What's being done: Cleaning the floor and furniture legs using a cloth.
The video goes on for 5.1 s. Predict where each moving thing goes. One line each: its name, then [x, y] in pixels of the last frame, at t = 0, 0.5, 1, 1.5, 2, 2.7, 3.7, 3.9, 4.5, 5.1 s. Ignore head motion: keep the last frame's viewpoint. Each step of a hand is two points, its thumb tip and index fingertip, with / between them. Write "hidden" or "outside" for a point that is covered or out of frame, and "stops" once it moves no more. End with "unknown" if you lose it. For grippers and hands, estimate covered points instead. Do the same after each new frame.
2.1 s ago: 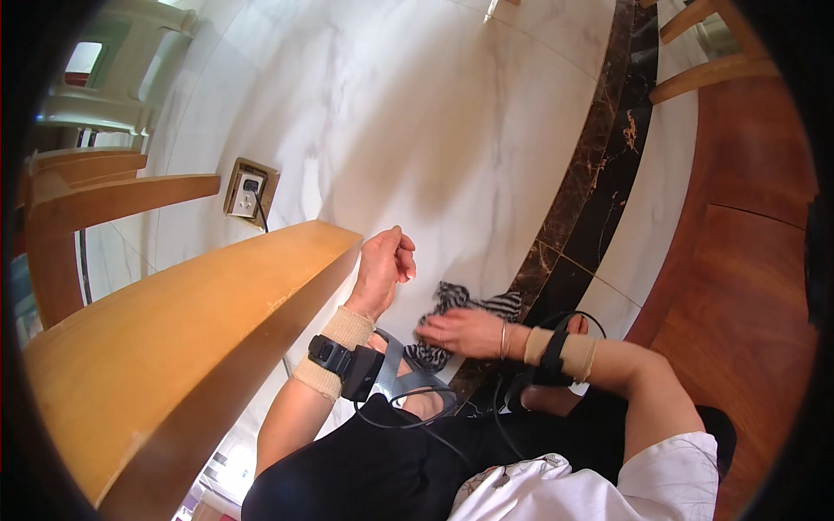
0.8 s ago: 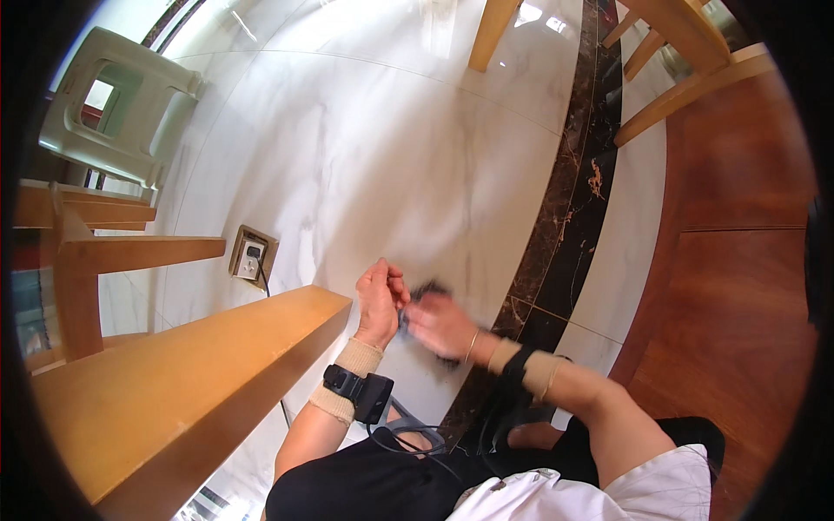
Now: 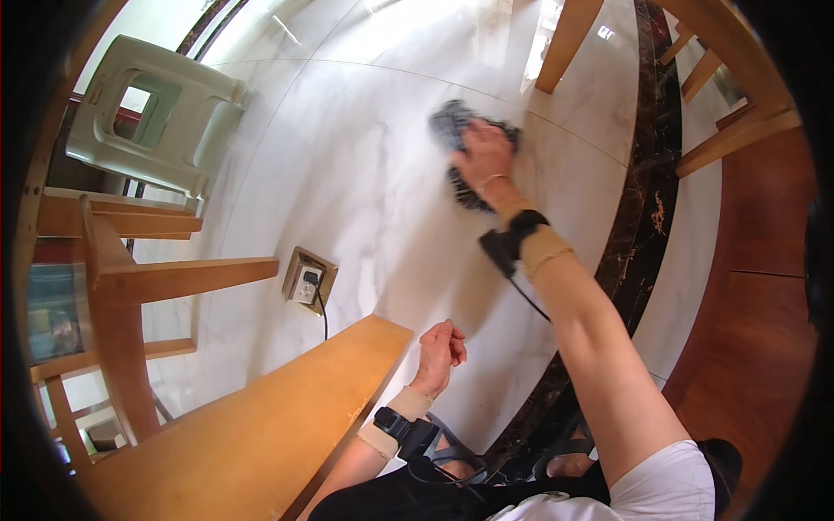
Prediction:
black and grey striped cloth: [469, 150] [490, 318] [624, 210] [495, 110] [358, 201] [538, 192] [355, 235] [365, 236] [368, 238] [351, 231]
left hand: [450, 321]/[461, 337] [444, 319]/[455, 336] [476, 307]/[484, 326] [473, 334]/[481, 352] [475, 338]/[481, 358] [470, 352]/[470, 372] [445, 358]/[452, 376] [444, 359]/[452, 376] [445, 355]/[452, 374] [447, 352]/[454, 371]
right hand: [461, 156]/[470, 135] [485, 332]/[472, 325] [621, 198]/[625, 181] [481, 106]/[494, 96] [350, 229]/[333, 219] [524, 187]/[520, 171] [318, 257]/[314, 257] [322, 257]/[318, 256] [325, 262]/[330, 263] [314, 258]/[321, 258]

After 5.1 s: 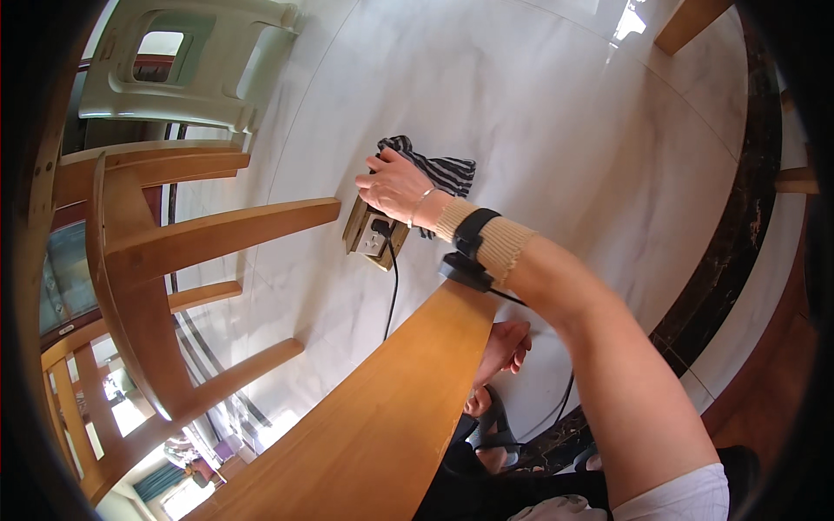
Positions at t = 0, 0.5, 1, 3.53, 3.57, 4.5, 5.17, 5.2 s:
black and grey striped cloth: [425, 176] [450, 184] [430, 185] [528, 171] [536, 153] [591, 384] stops
left hand: [522, 328]/[526, 350] [524, 327]/[527, 349] [522, 327]/[527, 352] [536, 337]/[533, 361] [536, 339]/[534, 363] [600, 287]/[596, 314] unknown
right hand: [379, 205]/[387, 205] [404, 219]/[411, 217] [380, 199]/[376, 196] [499, 159]/[491, 142] [511, 124]/[503, 104] [659, 322]/[650, 298] unknown

